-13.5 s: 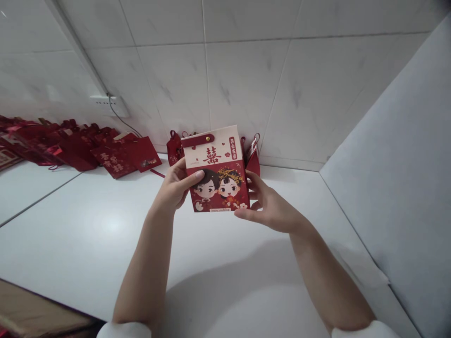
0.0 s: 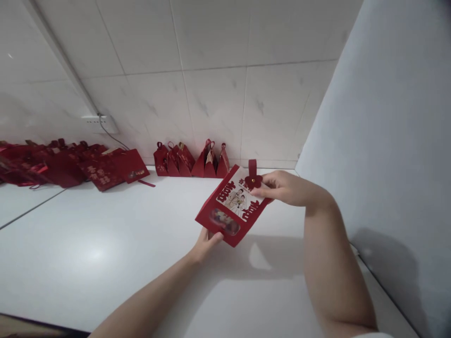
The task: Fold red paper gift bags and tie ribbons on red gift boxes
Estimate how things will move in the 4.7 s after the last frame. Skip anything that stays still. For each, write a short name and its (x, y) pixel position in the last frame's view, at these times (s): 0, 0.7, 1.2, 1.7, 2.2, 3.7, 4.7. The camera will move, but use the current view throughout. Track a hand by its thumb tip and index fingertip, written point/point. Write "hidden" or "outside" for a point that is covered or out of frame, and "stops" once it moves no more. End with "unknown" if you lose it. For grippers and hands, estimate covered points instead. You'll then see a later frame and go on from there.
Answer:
red gift box with oval window and flower clasp: (234, 205) (227, 201) (227, 202) (231, 206) (234, 208) (215, 222) (219, 219)
left hand: (222, 231)/(225, 210) (218, 237)/(219, 213) (209, 227)/(231, 227) (213, 234)/(231, 228) (211, 217)/(211, 203) (197, 203)/(205, 205) (202, 209)/(207, 210)
right hand: (252, 193)/(256, 194) (242, 184)/(251, 193) (238, 188)/(255, 196) (240, 191)/(257, 200) (242, 191)/(241, 190) (232, 215)/(233, 213) (219, 198)/(212, 195)

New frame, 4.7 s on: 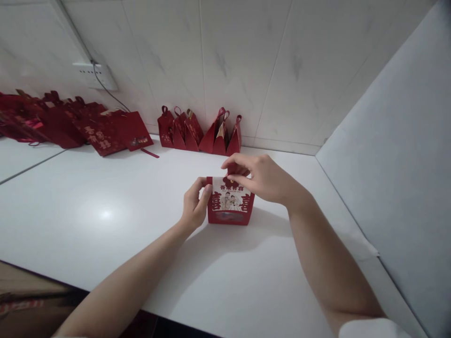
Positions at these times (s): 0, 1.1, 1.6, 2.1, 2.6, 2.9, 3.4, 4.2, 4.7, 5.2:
left hand: (210, 186)/(214, 188) (210, 190)/(220, 179) stops
right hand: (234, 176)/(224, 172) (239, 181)/(235, 186) (240, 181)/(238, 189) (240, 182)/(236, 189) (239, 182)/(235, 188) (240, 180)/(235, 185) (241, 179)/(236, 185) (242, 180)/(238, 187) (241, 181)/(240, 189) (242, 179)/(238, 183)

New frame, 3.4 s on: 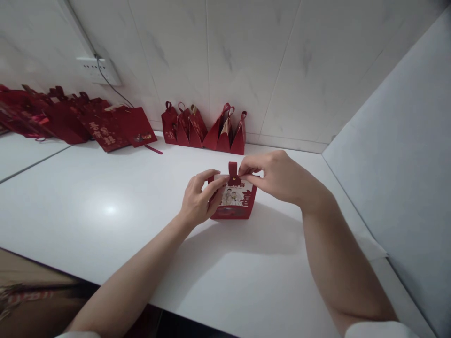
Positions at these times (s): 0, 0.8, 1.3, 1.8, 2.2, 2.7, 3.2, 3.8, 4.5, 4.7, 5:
red gift box with oval window and flower clasp: (233, 197) (233, 197) (233, 197) (234, 197) (233, 197) (232, 197) (223, 175) (223, 178) (226, 171) stops
left hand: (219, 190)/(227, 178) (219, 189)/(227, 177) (219, 190)/(227, 177) (219, 190)/(227, 179) (219, 190)/(227, 178) (219, 190)/(216, 170) (210, 175)/(212, 168) (206, 176)/(215, 173) (224, 191)/(226, 180) (217, 184)/(224, 178) (222, 189)/(216, 169)
right hand: (247, 175)/(241, 181) (247, 176)/(244, 183) (246, 178)/(246, 185) (247, 176)/(243, 180) (249, 178)/(246, 185) (246, 178)/(242, 178) (227, 183)/(231, 172) (238, 184)/(232, 179) (237, 189)/(237, 170) unknown

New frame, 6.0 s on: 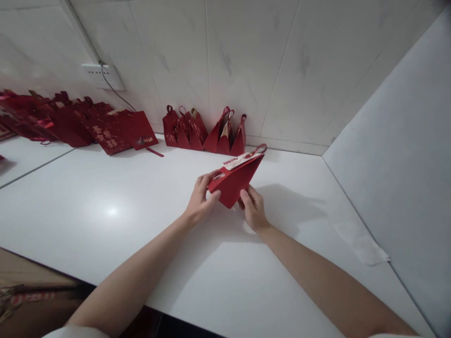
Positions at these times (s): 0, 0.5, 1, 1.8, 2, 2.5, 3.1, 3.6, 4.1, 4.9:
red gift box with oval window and flower clasp: (235, 177) (229, 174) (227, 178) (222, 182) (222, 183) (222, 182) (223, 183) (223, 183) (216, 184) (214, 184)
left hand: (218, 190)/(218, 173) (205, 175)/(219, 180) (216, 184)/(212, 171) (202, 174)/(213, 173) (202, 174)/(213, 174) (202, 174)/(213, 172) (202, 174)/(213, 173) (202, 174)/(213, 173) (205, 180)/(215, 182) (210, 179)/(220, 177)
right hand: (243, 190)/(242, 198) (233, 191)/(236, 181) (234, 190)/(246, 173) (238, 188)/(229, 180) (238, 188)/(229, 179) (238, 187)/(229, 180) (238, 187)/(229, 180) (239, 187)/(230, 181) (224, 201)/(242, 171) (228, 196)/(238, 173)

